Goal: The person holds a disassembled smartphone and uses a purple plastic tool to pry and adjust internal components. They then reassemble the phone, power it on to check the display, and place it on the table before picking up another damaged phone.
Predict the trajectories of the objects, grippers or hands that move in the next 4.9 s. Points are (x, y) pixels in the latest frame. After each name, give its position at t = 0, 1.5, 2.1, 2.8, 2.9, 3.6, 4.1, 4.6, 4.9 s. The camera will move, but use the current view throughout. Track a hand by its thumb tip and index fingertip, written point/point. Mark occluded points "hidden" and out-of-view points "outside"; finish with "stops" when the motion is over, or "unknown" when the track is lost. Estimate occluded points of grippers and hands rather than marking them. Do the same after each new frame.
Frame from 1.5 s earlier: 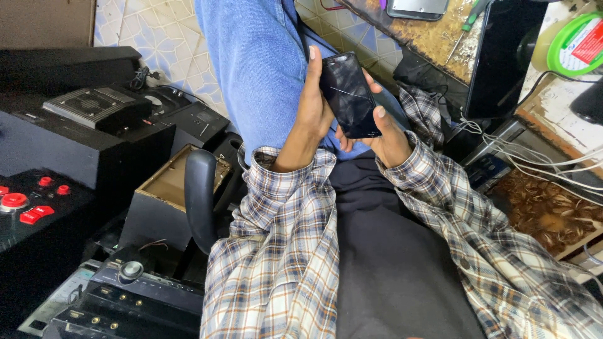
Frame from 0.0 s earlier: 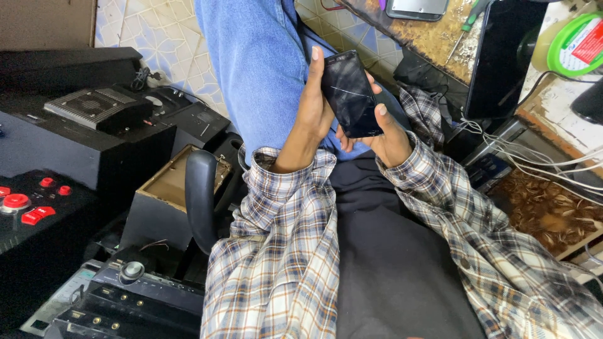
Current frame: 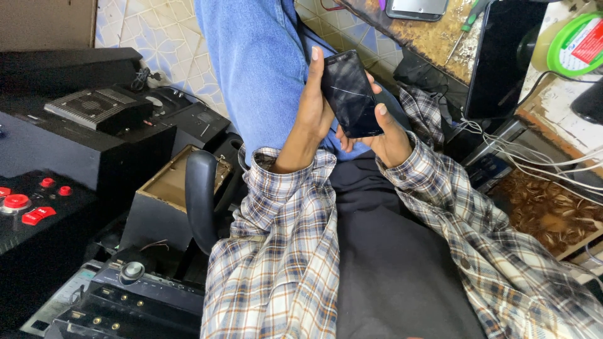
left hand: (315, 51)/(369, 80) (303, 52)/(371, 78) (305, 51)/(371, 80) stops
right hand: (380, 105)/(346, 88) (381, 101)/(339, 118) stops

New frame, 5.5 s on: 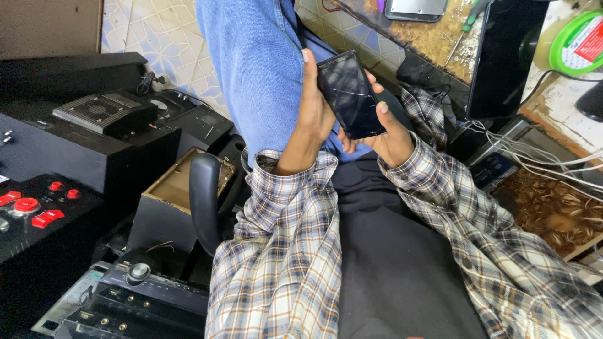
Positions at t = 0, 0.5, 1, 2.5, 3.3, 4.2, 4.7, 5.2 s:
Tecno smartphone with cracked screen and open back: (351, 94) (350, 95) (350, 95) (351, 95) (350, 96) (346, 105) (335, 98) (352, 114)
left hand: (305, 52)/(370, 81) (305, 52)/(370, 81) (306, 53)/(370, 81) (306, 52)/(371, 81) (304, 53)/(370, 80) (308, 66)/(356, 57) (301, 88)/(350, 40) (315, 76)/(394, 71)
right hand: (380, 103)/(339, 114) (380, 102)/(340, 117) (381, 102)/(340, 118) (380, 103)/(340, 120) (380, 103)/(339, 118) (368, 128)/(343, 121) (342, 150)/(360, 104) (370, 143)/(370, 133)

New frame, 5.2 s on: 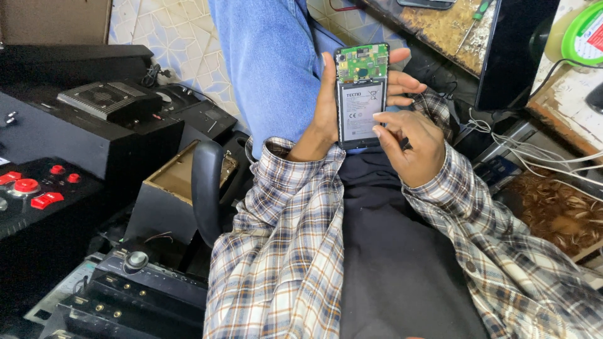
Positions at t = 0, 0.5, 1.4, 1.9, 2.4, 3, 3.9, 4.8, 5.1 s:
Tecno smartphone with cracked screen and open back: (362, 96) (378, 103) (381, 107) (382, 109) (378, 100) (376, 99) (378, 99) (376, 98) (368, 109)
left hand: (326, 56)/(406, 53) (355, 65)/(425, 79) (376, 74)/(410, 90) (386, 76)/(401, 89) (361, 59)/(422, 76) (355, 57)/(421, 73) (358, 55)/(421, 72) (363, 69)/(403, 68) (358, 89)/(383, 80)
right hand: (379, 126)/(379, 117) (388, 112)/(392, 96) (401, 100)/(401, 95) (398, 104)/(401, 102) (390, 106)/(394, 97) (381, 113)/(383, 108) (380, 112)/(383, 109) (373, 126)/(378, 114) (365, 155)/(375, 123)

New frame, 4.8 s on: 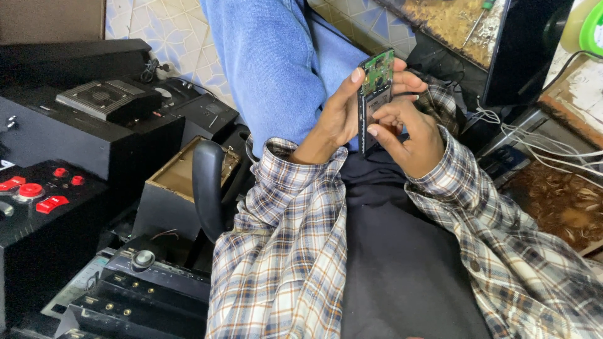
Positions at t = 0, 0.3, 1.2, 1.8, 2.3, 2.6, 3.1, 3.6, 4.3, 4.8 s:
Tecno smartphone with cracked screen and open back: (376, 100) (368, 112) (383, 158) (381, 155) (356, 139) (335, 147) (317, 143) (362, 142) (494, 145) (468, 136)
left hand: (362, 71)/(404, 69) (356, 92)/(383, 80) (373, 128)/(389, 113) (369, 122)/(387, 109) (326, 105)/(350, 94) (294, 114)/(319, 99) (268, 113)/(294, 102) (311, 102)/(349, 98) unknown
right hand: (373, 128)/(378, 114) (365, 159)/(375, 127) (384, 194)/(390, 177) (383, 188)/(388, 169) (375, 201)/(374, 149) (342, 206)/(350, 149) (325, 172)/(322, 141) (372, 169)/(369, 144) (497, 169)/(491, 148) (473, 156)/(471, 135)

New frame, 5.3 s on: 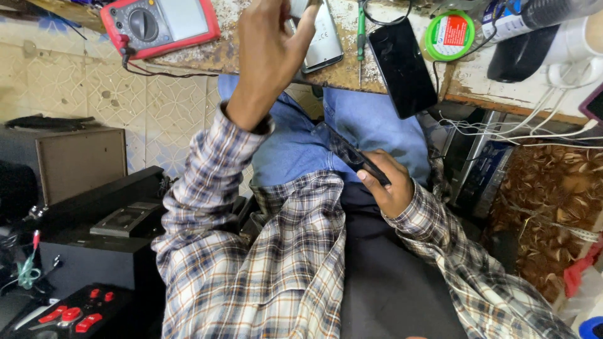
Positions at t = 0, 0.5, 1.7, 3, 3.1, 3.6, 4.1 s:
Tecno smartphone with cracked screen and open back: (353, 155) (316, 103) (295, 51) (271, 38) stops
black smartphone: (402, 68) (402, 68) (402, 68) (399, 64) (399, 62) (399, 64) (392, 60)
small grey metal block: (300, 8) (256, 46) (262, 22) (263, 14) stops
left hand: (298, 19)/(274, 37) (265, 54)/(248, 74) (247, 51)/(234, 30) (241, 46)/(219, 23) stops
right hand: (361, 171)/(358, 154) (328, 121)/(325, 107) (305, 59)/(309, 48) (379, 92)/(413, 61) (380, 90)/(415, 57) (376, 82)/(410, 52) (368, 77)/(399, 45)

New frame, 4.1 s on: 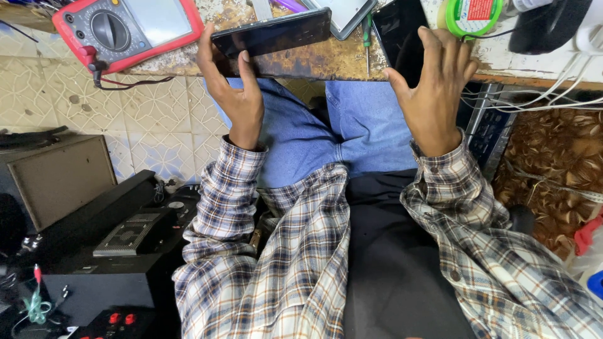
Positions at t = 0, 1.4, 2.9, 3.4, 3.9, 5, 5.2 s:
black smartphone: (406, 44) (405, 47) (401, 48) (402, 51) (403, 53) (409, 60) (405, 63)
left hand: (238, 52)/(209, 29) (237, 53)/(208, 31) (237, 54)/(207, 31) (237, 53)/(207, 31) (237, 54)/(207, 31) (299, 120)/(288, 106) (367, 109)/(372, 95)
right hand: (384, 69)/(421, 32) (380, 68)/(424, 38) (384, 77)/(422, 37) (383, 77)/(422, 37) (388, 88)/(428, 45) stops

